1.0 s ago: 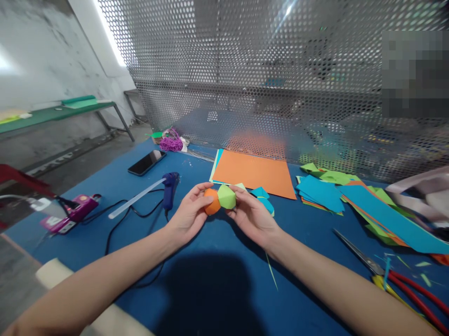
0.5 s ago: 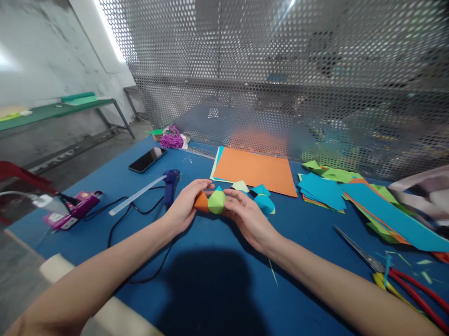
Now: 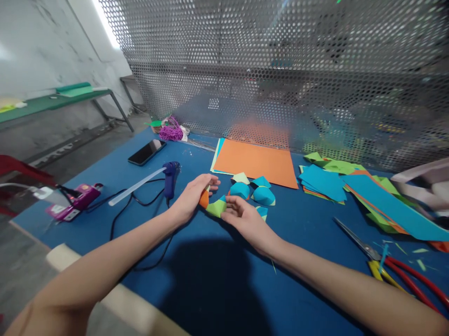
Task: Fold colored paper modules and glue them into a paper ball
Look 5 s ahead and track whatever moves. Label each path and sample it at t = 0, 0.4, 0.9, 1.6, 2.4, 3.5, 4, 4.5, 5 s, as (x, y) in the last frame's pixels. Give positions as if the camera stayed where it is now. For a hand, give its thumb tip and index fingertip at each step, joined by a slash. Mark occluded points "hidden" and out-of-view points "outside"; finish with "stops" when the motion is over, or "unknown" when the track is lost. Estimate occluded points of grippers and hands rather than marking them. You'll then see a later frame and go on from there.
orange and green folded paper module: (212, 204) (216, 210) (223, 210) (225, 212) (216, 205) (199, 198) (198, 196) (202, 200) (208, 215)
pale green and blue folded paper module: (240, 186) (240, 186) (240, 186) (240, 186) (240, 186) (235, 190) (264, 187) (248, 208) (243, 219)
left hand: (212, 174)/(218, 180) (215, 180)/(217, 186) (227, 229)/(225, 198) (232, 224)/(233, 209) (219, 207)/(220, 193) (192, 182)/(201, 183) (189, 179)/(203, 185) (193, 184)/(207, 184) (213, 239)/(214, 198)
right hand: (218, 215)/(221, 203) (222, 219)/(223, 217) (240, 237)/(238, 213) (269, 213)/(255, 204) (262, 202)/(249, 194) (232, 182)/(235, 175) (268, 175)/(265, 171) (250, 210)/(251, 187) (246, 227)/(245, 197)

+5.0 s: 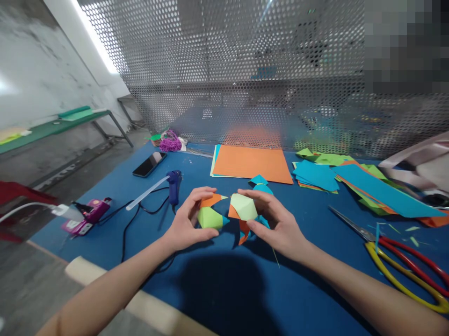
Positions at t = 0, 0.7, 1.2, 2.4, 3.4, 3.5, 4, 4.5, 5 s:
orange and green folded paper module: (211, 212) (211, 213) (214, 219) (218, 220) (214, 211) (213, 209) (213, 210) (210, 207) (209, 210)
pale green and blue folded paper module: (243, 213) (243, 212) (243, 206) (240, 216) (235, 212) stops
left hand: (218, 232)/(215, 197) (219, 238)/(212, 198) (220, 241)/(219, 213) (229, 246)/(227, 212) (224, 227)/(221, 196) (224, 225)/(220, 195) (223, 225)/(219, 195) (217, 218)/(217, 192) (214, 219)/(218, 195)
right hand: (246, 220)/(243, 193) (247, 222)/(244, 194) (246, 211)/(244, 191) (240, 217)/(237, 200) (241, 220)/(237, 192) (237, 230)/(232, 196) (238, 228)/(229, 211) (242, 222)/(233, 207) (245, 221)/(235, 207)

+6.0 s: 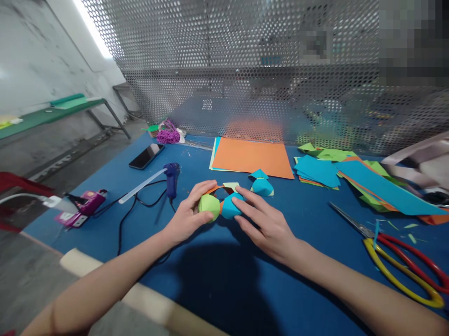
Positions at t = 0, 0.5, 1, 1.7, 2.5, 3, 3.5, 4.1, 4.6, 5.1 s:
orange and green folded paper module: (210, 203) (210, 205) (213, 208) (216, 212) (215, 207) (212, 205) (213, 205) (213, 204) (214, 199) (214, 216)
pale green and blue folded paper module: (232, 203) (230, 204) (235, 206) (240, 208) (239, 203) (232, 204) (231, 204) (231, 206) (227, 209) (227, 209)
left hand: (214, 215)/(219, 184) (209, 219)/(218, 184) (220, 233)/(215, 185) (221, 244)/(218, 194) (223, 230)/(211, 184) (204, 195)/(210, 181) (209, 198)/(212, 181) (227, 213)/(217, 184) (233, 227)/(230, 192) (232, 226)/(231, 190)
right hand: (240, 217)/(230, 200) (239, 220)/(229, 198) (244, 201)/(238, 185) (245, 203)/(238, 189) (245, 207)/(242, 186) (242, 211)/(238, 189) (240, 212)/(237, 191) (239, 207)/(235, 190) (239, 206)/(232, 191) (242, 203)/(231, 192)

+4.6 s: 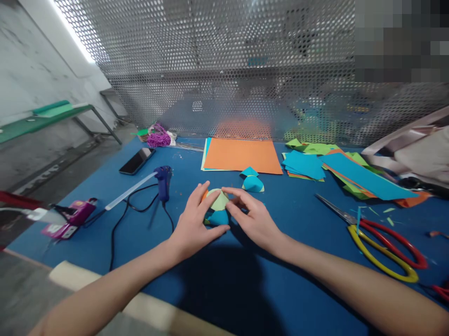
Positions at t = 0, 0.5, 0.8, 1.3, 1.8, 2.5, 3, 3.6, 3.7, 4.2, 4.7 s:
orange and green folded paper module: (206, 200) (205, 216) (200, 209) (205, 215) (211, 210) (213, 210) (215, 206) (210, 208) (210, 215) hidden hidden
pale green and blue folded paper module: (218, 208) (218, 208) (212, 202) (203, 192) (204, 189) (203, 191) (205, 187) (202, 194) (202, 196) (209, 204) (213, 206)
blue folded paper module: (252, 180) (252, 180) (252, 180) (252, 180) (252, 180) (252, 180) (244, 171) (248, 166) (249, 168) (246, 186) (248, 188)
left hand: (225, 226)/(221, 192) (224, 224)/(222, 190) (220, 217)/(212, 183) (200, 189)/(198, 173) (198, 180)/(208, 175) (195, 177)/(218, 181) (196, 178)/(212, 177) (190, 190)/(202, 174) (189, 201)/(200, 176) (204, 234)/(206, 185) (212, 237)/(208, 187)
right hand: (229, 204)/(222, 191) (232, 201)/(221, 191) (245, 189)/(234, 176) (261, 183)/(255, 174) (250, 186)/(247, 174) (259, 191)/(255, 189) (233, 177)/(244, 165) (250, 173)/(247, 153) (253, 179)/(250, 157) (249, 201)/(248, 171) (245, 204)/(247, 173)

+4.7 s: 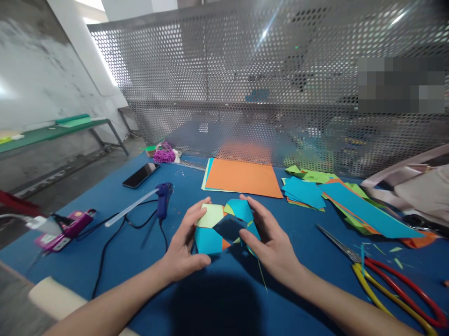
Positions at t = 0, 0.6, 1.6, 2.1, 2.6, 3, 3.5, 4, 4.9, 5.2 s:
pale green and blue folded paper module: (210, 231) (211, 228) (214, 227) (205, 219) (205, 220) (207, 221) (209, 222) (208, 222) (207, 221) (205, 218)
blue folded paper module: (242, 218) (242, 220) (244, 221) (233, 229) (230, 229) (231, 229) (231, 228) (230, 231) (227, 235) (225, 228)
left hand: (206, 265)/(206, 210) (209, 260)/(208, 209) (215, 260)/(212, 211) (198, 213)/(206, 197) (199, 208)/(209, 200) (204, 214)/(208, 200) (208, 222)/(209, 201) (206, 217)/(209, 201) (203, 217)/(209, 200) (201, 208)/(217, 208)
right hand: (242, 230)/(245, 199) (238, 231)/(243, 198) (237, 237)/(236, 204) (244, 226)/(232, 205) (229, 254)/(229, 207) (235, 244)/(229, 211) (236, 242)/(230, 211) (235, 245)/(227, 211) (246, 241)/(227, 214) (239, 234)/(227, 211)

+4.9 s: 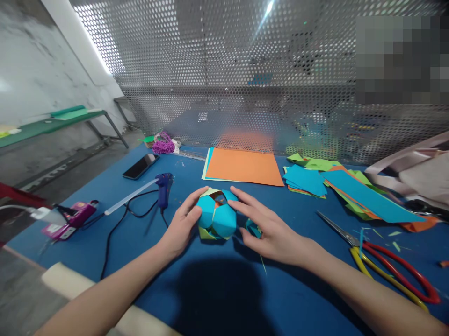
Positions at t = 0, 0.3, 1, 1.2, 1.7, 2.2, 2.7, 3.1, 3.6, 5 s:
orange and green folded paper module: (208, 233) (206, 232) (212, 214) (209, 213) (206, 215) (207, 213) (201, 202) (200, 201) (208, 208) (207, 213)
pale green and blue folded paper module: (206, 209) (204, 206) (223, 191) (221, 191) (222, 196) (220, 196) (214, 185) (214, 186) (219, 187) (222, 190)
blue folded paper module: (224, 218) (223, 213) (237, 207) (236, 206) (232, 215) (231, 213) (227, 202) (226, 201) (230, 206) (235, 197)
pale green paper module with blue inside: (254, 229) (254, 229) (254, 229) (254, 229) (254, 229) (254, 229) (254, 229) (255, 233) (255, 199) (232, 213)
left hand: (202, 204)/(208, 189) (201, 196)/(217, 196) (210, 211)/(220, 199) (211, 209)/(219, 201) (206, 201)/(221, 202) (206, 205)/(220, 203) (205, 198)/(212, 193) (204, 196)/(210, 192) (215, 211)/(204, 186) (220, 223)/(207, 186)
right hand: (245, 228)/(226, 201) (239, 221)/(226, 199) (241, 206)/(233, 193) (239, 211)/(232, 192) (237, 229)/(223, 211) (237, 227)/(225, 208) (258, 208)/(249, 190) (255, 224)/(250, 227) (255, 199)/(252, 185) (243, 217)/(241, 203)

